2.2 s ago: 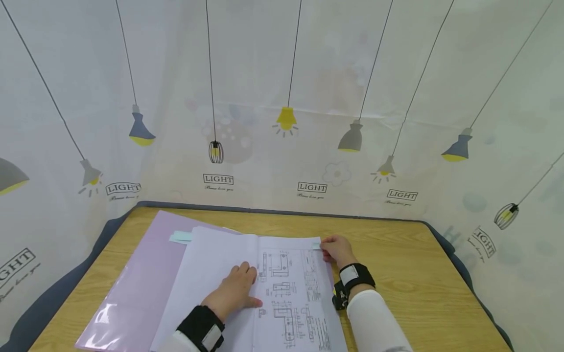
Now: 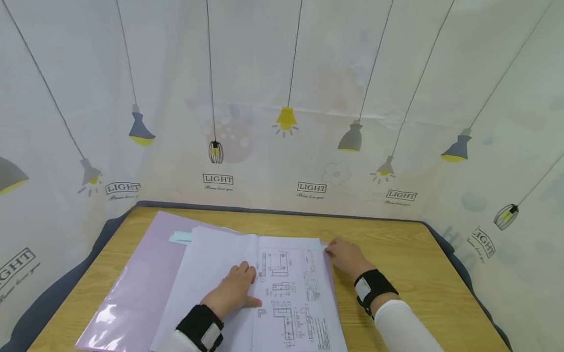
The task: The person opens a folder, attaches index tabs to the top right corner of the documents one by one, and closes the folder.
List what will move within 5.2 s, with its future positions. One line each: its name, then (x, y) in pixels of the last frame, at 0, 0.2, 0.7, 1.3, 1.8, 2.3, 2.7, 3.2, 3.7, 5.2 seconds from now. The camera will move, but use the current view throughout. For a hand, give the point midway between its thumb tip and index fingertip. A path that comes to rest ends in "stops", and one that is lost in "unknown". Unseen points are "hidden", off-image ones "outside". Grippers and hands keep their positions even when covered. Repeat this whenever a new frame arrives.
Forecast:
left hand: (261, 288) (261, 288) (296, 272) (316, 260) (322, 258) (320, 256) (320, 257) (319, 260) (306, 279) (253, 291)

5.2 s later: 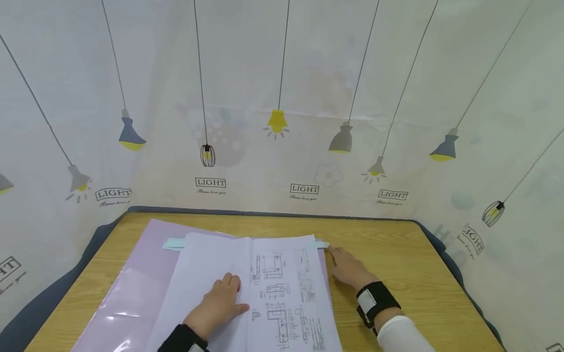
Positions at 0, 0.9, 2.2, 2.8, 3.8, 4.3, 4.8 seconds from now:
light blue index tab: (321, 244) (321, 244) (321, 244) (320, 240) (179, 236) stops
white technical drawing page: (288, 293) (288, 293) (288, 295) (289, 281) (212, 290) stops
left hand: (247, 294) (247, 294) (286, 341) (279, 281) (177, 309) (173, 321) (183, 314)
right hand: (330, 251) (331, 284) stops

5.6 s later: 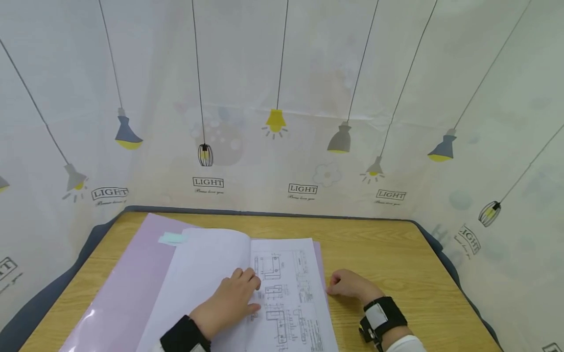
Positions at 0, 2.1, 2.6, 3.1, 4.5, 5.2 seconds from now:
left hand: (262, 294) (249, 294) (248, 292) (252, 310) (269, 310) (269, 310)
right hand: (329, 284) outside unknown

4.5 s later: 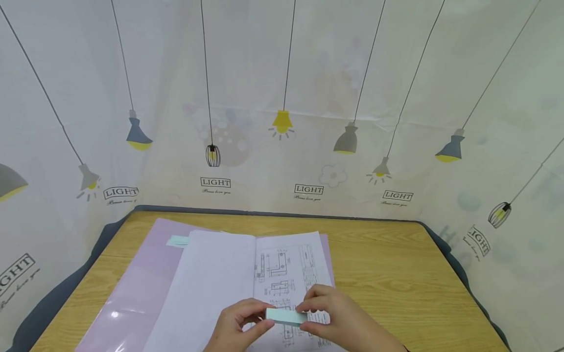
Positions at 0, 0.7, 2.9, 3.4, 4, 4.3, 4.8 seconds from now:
light blue index tab: hidden (294, 316) (308, 280) (308, 283) (315, 277) (317, 276) (321, 272)
right hand: (297, 314) (299, 304) (318, 277) (317, 277) (324, 271) (327, 268) (329, 266)

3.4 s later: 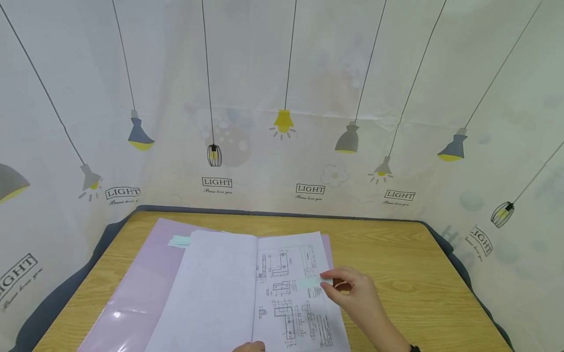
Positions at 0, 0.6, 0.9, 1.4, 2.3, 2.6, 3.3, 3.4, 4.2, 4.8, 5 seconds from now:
light blue index tab: (310, 283) (317, 277) (319, 276) (323, 272) (316, 244) (316, 243) (315, 246) (315, 246) (315, 246) hidden hidden
left hand: outside (278, 338) (267, 296) (259, 283) stops
right hand: (319, 277) (326, 271) (329, 268) (330, 266) (320, 238) stops

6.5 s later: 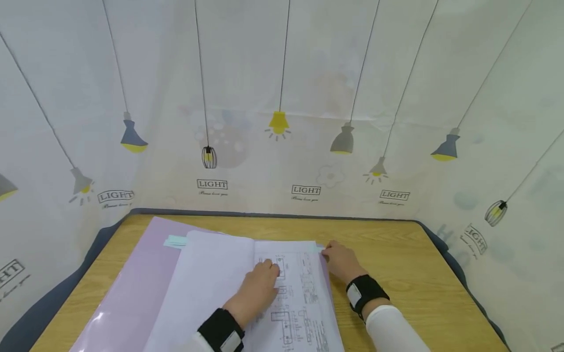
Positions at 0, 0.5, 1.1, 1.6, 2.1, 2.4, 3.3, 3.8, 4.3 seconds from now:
left hand: (280, 276) (306, 265) (312, 260) (314, 257) (314, 257) (314, 260) (251, 289) (249, 294) (248, 295)

